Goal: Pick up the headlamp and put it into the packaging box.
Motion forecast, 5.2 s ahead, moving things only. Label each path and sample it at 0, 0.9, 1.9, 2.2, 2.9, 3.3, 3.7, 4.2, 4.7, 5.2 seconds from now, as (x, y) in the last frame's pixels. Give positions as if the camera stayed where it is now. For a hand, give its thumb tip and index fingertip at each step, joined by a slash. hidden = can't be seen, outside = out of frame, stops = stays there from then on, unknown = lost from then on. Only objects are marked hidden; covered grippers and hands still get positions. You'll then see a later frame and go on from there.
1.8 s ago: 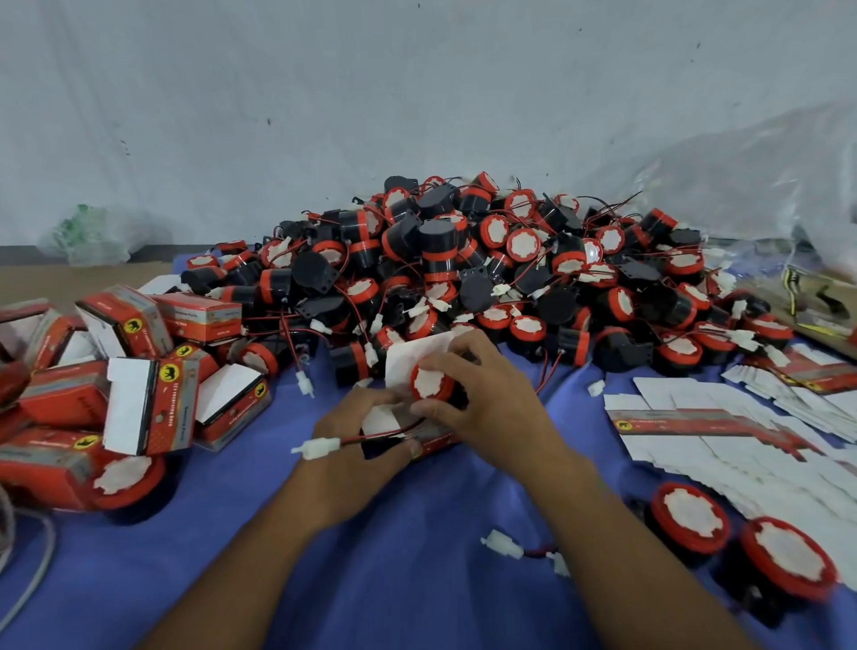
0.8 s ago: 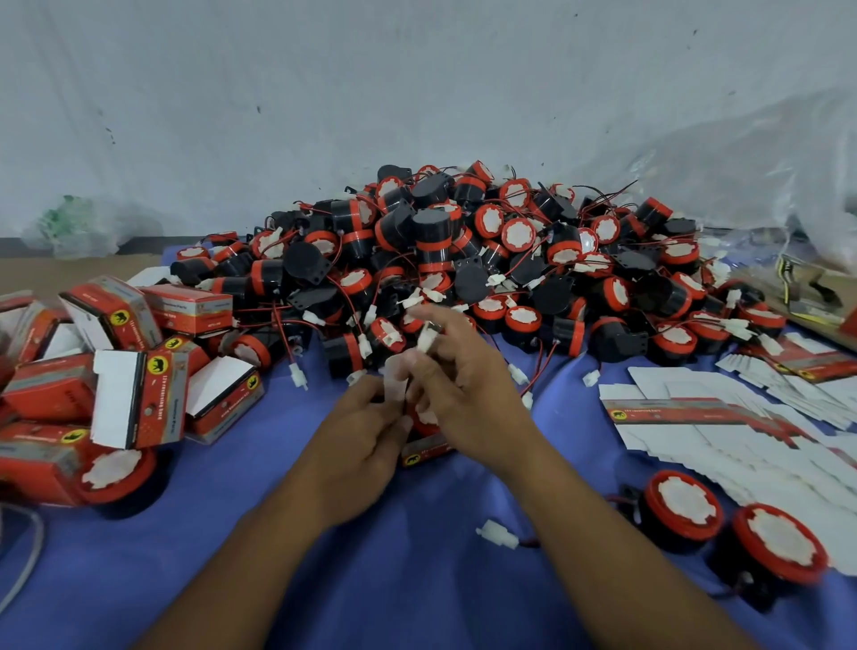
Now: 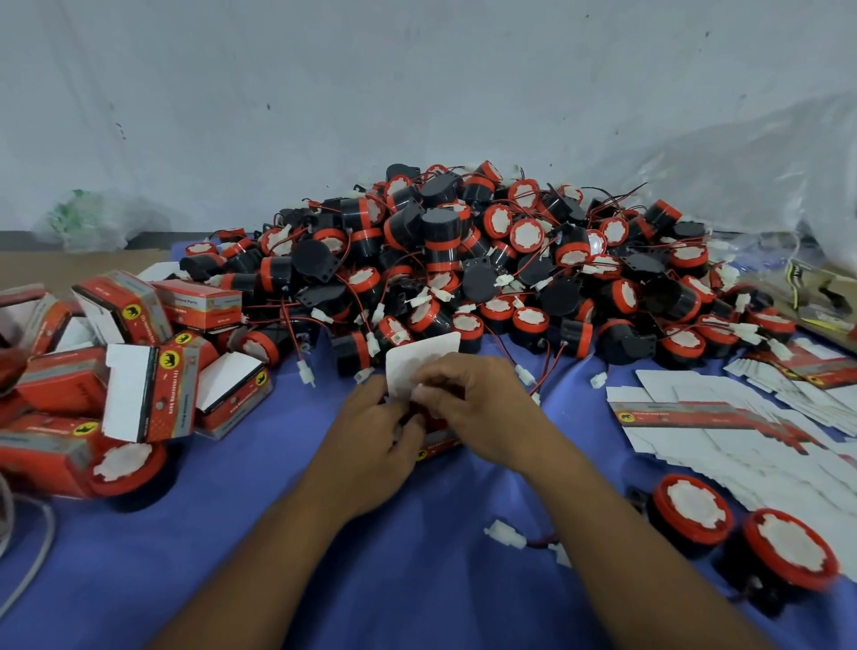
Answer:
red and black headlamp: (435, 411) (451, 395) (447, 388) (446, 385) (441, 386) (437, 387) (434, 388) hidden hidden hidden
red packaging box: (426, 426) (441, 414) (428, 406) (428, 403) (431, 406) (427, 407) (424, 404) (426, 414) stops
left hand: (416, 413)/(421, 420) (420, 421)/(423, 386) (420, 414)/(408, 360) (418, 413)/(415, 369) (415, 420)/(412, 363) (407, 413)/(408, 363) (407, 396)/(414, 384) (415, 407)/(416, 403) (402, 408)/(407, 376) (415, 408)/(407, 374)
right hand: (420, 386)/(412, 385) (458, 373)/(487, 344) (430, 380)/(410, 372) (437, 385)/(433, 370) (424, 374)/(422, 390) (419, 378)/(409, 388) (445, 356)/(456, 327) (424, 396)/(429, 362) (426, 396)/(420, 356) (421, 402)/(427, 368)

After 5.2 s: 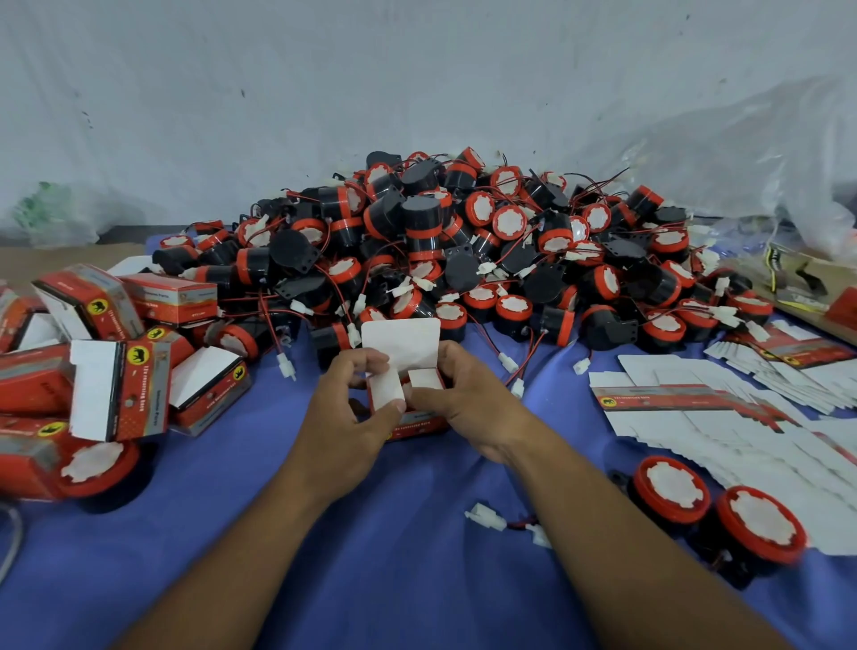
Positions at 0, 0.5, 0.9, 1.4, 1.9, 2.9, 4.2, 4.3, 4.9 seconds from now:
red packaging box: (407, 405) (400, 406) (400, 403) (400, 410) (397, 410) (399, 403) (404, 397) (401, 394) (386, 388)
left hand: (397, 399)/(387, 364) (380, 400)/(356, 338) (379, 394)/(386, 369) (378, 399)/(388, 372) (374, 395)/(386, 369) (383, 405)/(391, 383) (392, 404)/(397, 365) (391, 400)/(398, 364) (378, 371)/(384, 361)
right hand: (403, 393)/(409, 357) (398, 385)/(395, 352) (397, 403)/(388, 368) (403, 392)/(394, 370) (409, 386)/(397, 361) (408, 391)/(398, 367) (416, 380)/(409, 373) (411, 379)/(407, 370) (404, 382)/(413, 351)

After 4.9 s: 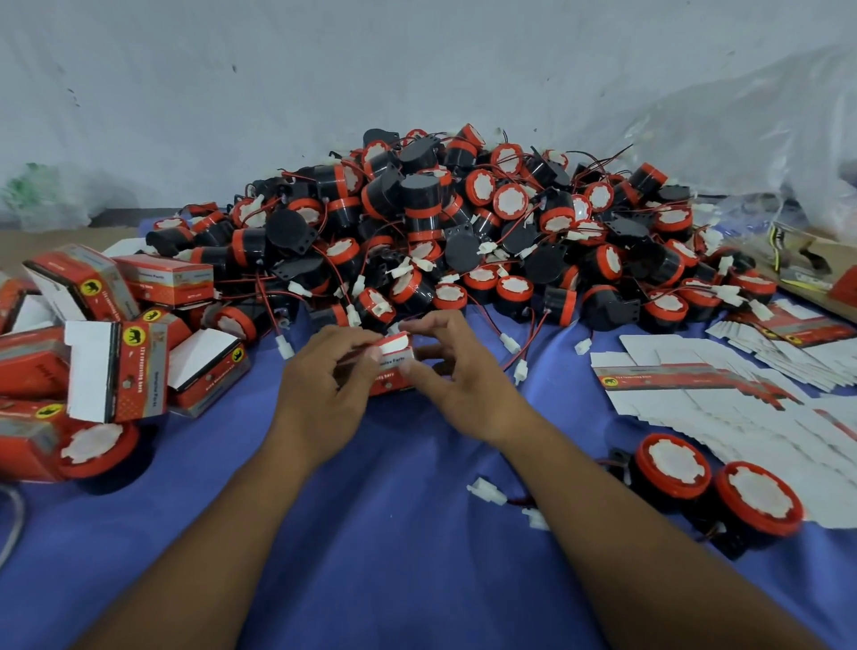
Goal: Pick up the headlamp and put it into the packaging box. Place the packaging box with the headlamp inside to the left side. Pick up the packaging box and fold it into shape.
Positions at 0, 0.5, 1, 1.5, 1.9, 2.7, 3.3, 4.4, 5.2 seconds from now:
red packaging box: (387, 366) (380, 380) (387, 375) (348, 331) (21, 346) (83, 379) stops
red packaging box: (116, 370) (116, 370) (116, 370) (116, 370) (129, 343) (154, 292) (153, 315) stops
red packaging box: (675, 377) (675, 377) (675, 377) (675, 377) (675, 375) (601, 233) (423, 359) (378, 349) (403, 358)
left hand: (379, 351)/(385, 340) (379, 350)/(400, 328) (401, 393)/(392, 339) (346, 359)/(330, 311) (166, 342)/(159, 303) (216, 349)/(178, 281) (449, 408)/(417, 319) (390, 393)/(368, 298) (374, 394)/(400, 306)
right hand: (405, 362)/(413, 331) (401, 363)/(404, 333) (397, 372)/(400, 338) (406, 366)/(417, 309) (596, 387)/(637, 360) (641, 245)/(627, 249) (455, 312)/(449, 312) (396, 391)/(396, 306) (398, 405)/(401, 326)

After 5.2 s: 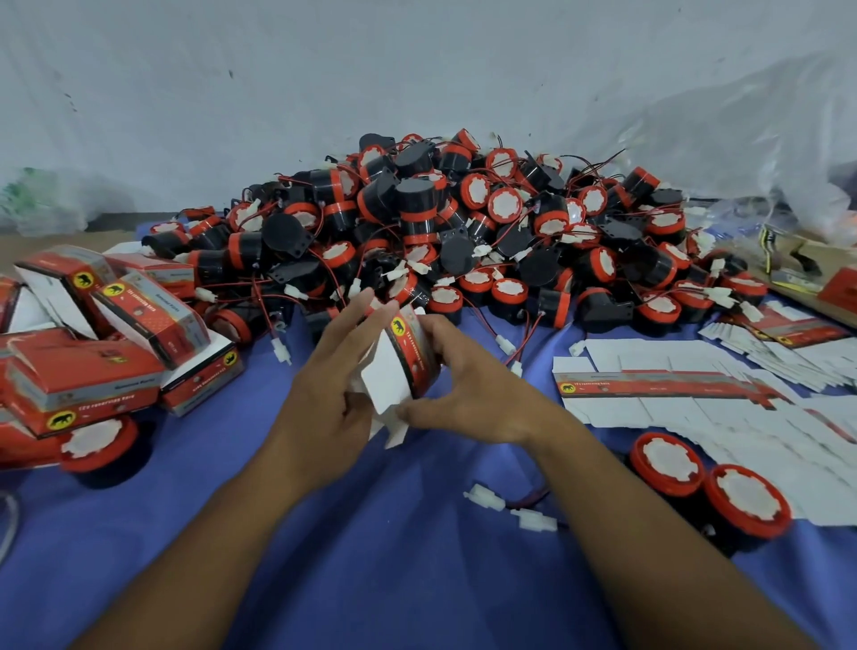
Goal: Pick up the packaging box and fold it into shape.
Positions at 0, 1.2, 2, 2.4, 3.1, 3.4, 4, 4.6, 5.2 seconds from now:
red packaging box: (396, 359) (415, 388) (402, 369) (381, 363) (378, 342) (384, 352) (389, 358) stops
left hand: (370, 396)/(395, 308) (397, 379)/(416, 347) (353, 316)/(392, 309) (366, 337)/(365, 315) (422, 372)/(368, 300) (408, 387)/(376, 325) (413, 392)/(369, 312) (409, 392)/(368, 319) (408, 384)/(357, 316)
right hand: (393, 407)/(396, 329) (419, 362)/(399, 329) (420, 334)/(402, 315) (428, 298)/(375, 318) (399, 319)/(377, 310) (408, 314)/(391, 342) (390, 350)/(384, 301) (386, 349)/(385, 307) (390, 342)/(394, 289)

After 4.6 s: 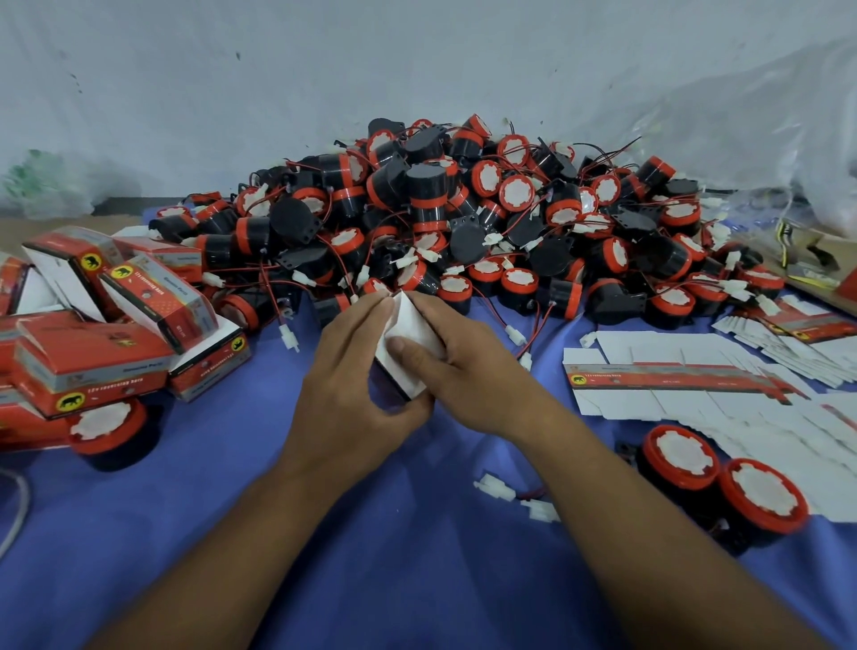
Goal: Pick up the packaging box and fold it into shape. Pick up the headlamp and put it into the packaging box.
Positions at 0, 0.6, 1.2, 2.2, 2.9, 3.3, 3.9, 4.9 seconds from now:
red packaging box: (406, 346) (401, 345) (408, 346) (400, 345) (410, 345) (408, 347) (398, 351) (412, 364)
left hand: (419, 380)/(379, 305) (418, 373)/(367, 302) (419, 373)/(372, 305) (421, 367)/(372, 303) (422, 370)/(378, 303) (432, 379)/(380, 296) (375, 392)/(354, 345) (405, 392)/(384, 342)
right hand: (397, 336)/(396, 293) (400, 330)/(405, 275) (404, 334)/(400, 280) (400, 332)/(405, 269) (410, 327)/(408, 278) (409, 332)/(404, 279) (397, 381)/(429, 340) (662, 496)/(644, 422)

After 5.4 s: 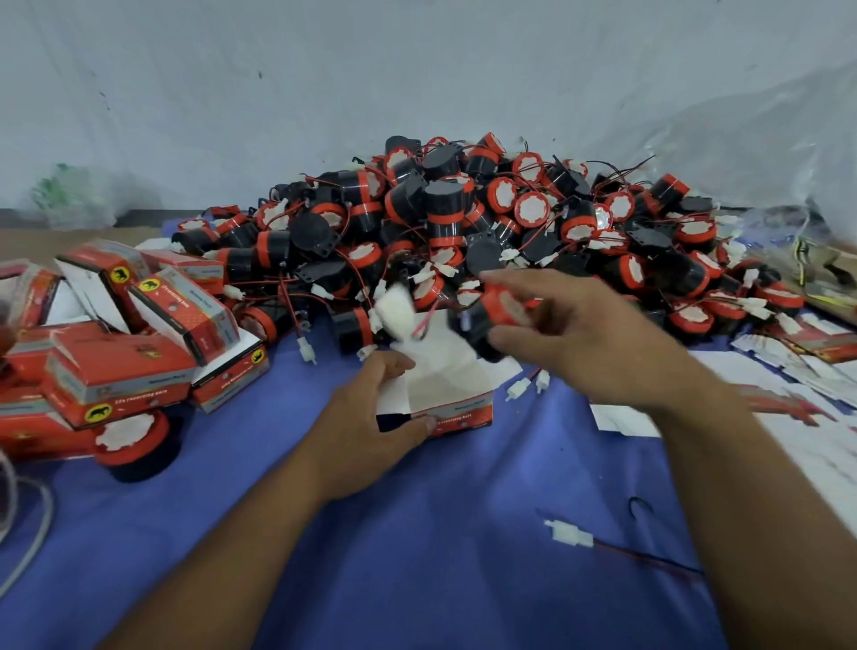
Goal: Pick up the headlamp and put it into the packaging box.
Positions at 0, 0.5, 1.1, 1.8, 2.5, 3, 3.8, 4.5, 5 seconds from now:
red packaging box: (442, 391) (438, 396) (444, 427) (420, 405) (434, 393) (439, 390) (436, 398) stops
red and black headlamp: (493, 322) (459, 371) (457, 408) (441, 397) (449, 386) (454, 378) hidden hidden hidden
left hand: (433, 416)/(414, 360) (430, 413)/(428, 380) (439, 399)/(427, 419) (399, 382)/(374, 358) (405, 369)/(404, 339) (418, 379)/(429, 359) (423, 393)/(430, 365) (412, 386)/(416, 346) (412, 395)/(418, 348)
right hand: (490, 338)/(480, 281) (461, 384)/(437, 367) (422, 349)/(408, 315) (419, 392)/(420, 378) (408, 395)/(408, 410) (464, 348)/(456, 351) (446, 391)/(424, 368) (441, 383)/(423, 354) (443, 402)/(423, 361)

